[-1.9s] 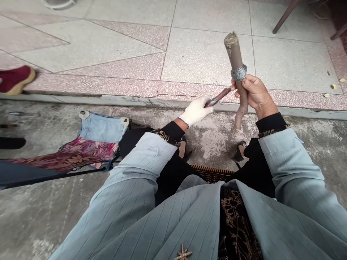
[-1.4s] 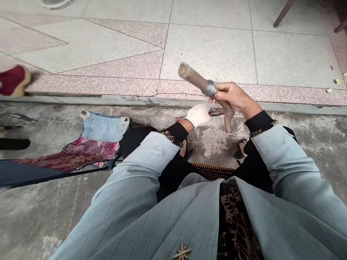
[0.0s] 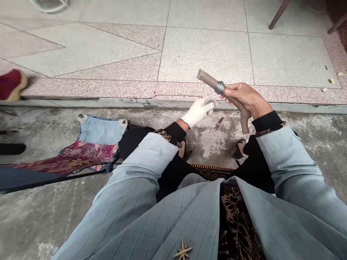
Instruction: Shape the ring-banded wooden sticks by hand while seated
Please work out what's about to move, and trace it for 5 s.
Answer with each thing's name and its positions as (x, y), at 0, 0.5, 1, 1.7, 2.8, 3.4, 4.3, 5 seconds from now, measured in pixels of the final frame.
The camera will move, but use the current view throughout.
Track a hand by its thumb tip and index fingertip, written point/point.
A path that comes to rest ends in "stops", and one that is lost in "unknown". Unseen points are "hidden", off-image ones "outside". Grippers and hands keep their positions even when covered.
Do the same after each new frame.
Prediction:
curved grey-brown stick with wire band: (226, 92) (229, 117) (228, 93) (231, 97) (242, 80) (250, 82) (245, 80) (233, 94)
straight reddish-brown stick with wire band: (219, 123) hidden hidden (233, 129) (217, 90) (236, 71) (223, 80) (207, 70)
left hand: (215, 103)/(217, 106) (216, 115)/(217, 117) (219, 118)/(220, 121) (213, 127)/(221, 121) (204, 103)/(203, 95) (215, 101)/(213, 86) (225, 106)/(223, 101) (218, 98)/(212, 92)
right hand: (222, 91)/(223, 95) (229, 118)/(232, 117) (226, 99)/(229, 100) (231, 100)/(226, 100) (247, 75)/(238, 80) (247, 70)/(243, 76) (233, 75)/(238, 74) (220, 96)/(224, 90)

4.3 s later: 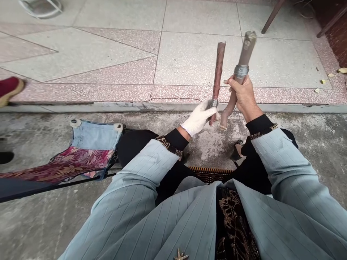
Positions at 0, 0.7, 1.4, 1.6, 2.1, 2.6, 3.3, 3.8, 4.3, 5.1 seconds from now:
curved grey-brown stick with wire band: (239, 82) (228, 96) (224, 97) (218, 101) (224, 99) (229, 94) (218, 97) (218, 98) (223, 100) (226, 93)
straight reddish-brown stick with wire band: (217, 82) (202, 74) (210, 80) (213, 83) (214, 81) (219, 81) (213, 84) (215, 84) (215, 83) (225, 94)
left hand: (220, 108)/(218, 103) (213, 101)/(207, 95) (215, 101)/(211, 99) (212, 99)/(212, 101) (211, 98)/(211, 92) (213, 96)/(214, 95) (214, 95)/(215, 96) (216, 101)/(216, 98) (215, 101)/(212, 93) (220, 102)/(219, 100)
right hand: (227, 78)/(231, 77) (215, 98)/(219, 93) (211, 96)/(213, 93) (210, 103)/(211, 98) (211, 98)/(215, 96) (213, 95)/(218, 93) (209, 97)/(213, 94) (210, 100)/(214, 98) (213, 95)/(217, 95) (213, 93)/(217, 90)

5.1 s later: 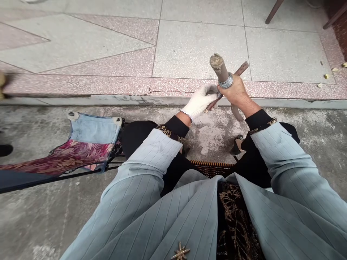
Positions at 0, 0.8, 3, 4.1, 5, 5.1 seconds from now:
curved grey-brown stick with wire band: (228, 85) (234, 86) (226, 100) (232, 88) stops
straight reddish-brown stick with wire band: (227, 87) hidden (218, 61) (205, 75) (191, 67) (202, 75)
right hand: (215, 85)/(219, 82) (221, 80)/(225, 81) (212, 99)/(216, 94) (220, 88)/(224, 86) stops

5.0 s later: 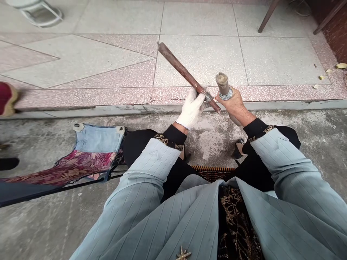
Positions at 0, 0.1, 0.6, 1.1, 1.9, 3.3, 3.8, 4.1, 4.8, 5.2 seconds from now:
curved grey-brown stick with wire band: (227, 95) (228, 95) (227, 95) (224, 99) (226, 95) (226, 102) (225, 103) (221, 105) (224, 101) (231, 97)
straight reddish-brown stick with wire band: (189, 77) (199, 84) (207, 88) (210, 86) (214, 82) hidden (198, 69) (187, 67) (182, 70) (168, 79)
left hand: (204, 92)/(205, 84) (207, 92)/(208, 86) (213, 98)/(208, 89) unknown
right hand: (214, 98)/(219, 94) (214, 96)/(219, 92) (213, 93)/(217, 91) (210, 98)/(215, 95) (214, 100)/(217, 96) (213, 101)/(216, 99) (212, 103)/(214, 100) (208, 103)/(212, 103) (212, 99)/(215, 97) (218, 95)/(223, 93)

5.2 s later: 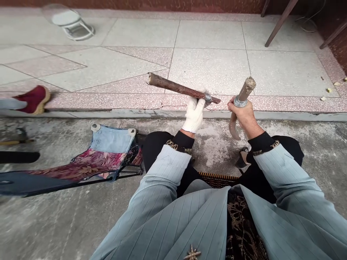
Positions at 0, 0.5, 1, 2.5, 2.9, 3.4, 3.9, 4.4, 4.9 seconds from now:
curved grey-brown stick with wire band: (239, 106) (236, 109) (238, 109) (224, 134) (223, 135) (220, 136) (218, 141) stops
straight reddish-brown stick with wire band: (183, 90) (198, 110) (213, 128) (211, 124) (216, 123) (224, 114) (229, 114) (225, 110) (227, 110)
left hand: (204, 96)/(203, 89) (218, 107)/(210, 101) (227, 122)/(223, 115) (211, 111)/(212, 113) (214, 112)/(213, 114) (215, 110)/(212, 99) (223, 114)/(222, 114) (221, 110)/(221, 109) (224, 114)/(223, 115)
right hand: (227, 104)/(231, 102) (226, 101)/(231, 102) (230, 99)/(232, 100) (219, 125)/(221, 125) (215, 122)/(215, 116) (223, 117)/(218, 114) (228, 118)/(224, 118) (226, 117)/(220, 107) unknown

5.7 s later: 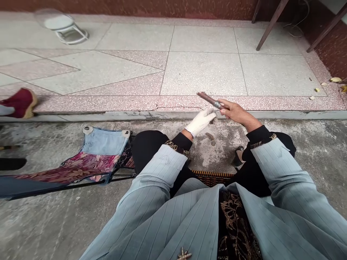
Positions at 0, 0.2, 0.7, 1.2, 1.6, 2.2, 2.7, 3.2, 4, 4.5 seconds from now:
curved grey-brown stick with wire band: (210, 137) (209, 134) (207, 146) (198, 150) (203, 150) (197, 145) (202, 148) (195, 147) (209, 155) (204, 155)
straight reddish-brown stick with wire band: (222, 108) (232, 101) (228, 129) (232, 118) (234, 111) (233, 120) (241, 114) (230, 135) (237, 114) (235, 126)
left hand: (218, 114)/(218, 117) (220, 122)/(221, 125) (214, 112)/(216, 115) (216, 122)/(216, 123) (222, 129)/(223, 133) (217, 125)/(219, 126) (222, 132)/(223, 135) (216, 125)/(218, 126) (221, 129)/(221, 132) (219, 127)/(221, 128)
right hand: (222, 112)/(216, 101) (230, 105)/(227, 95) (232, 133)/(219, 132) (233, 123)/(221, 117) (231, 114)/(226, 107) (234, 128)/(221, 123) (233, 115)/(229, 109) (233, 138)/(222, 138) (232, 118)/(227, 111) (237, 133)/(224, 130)

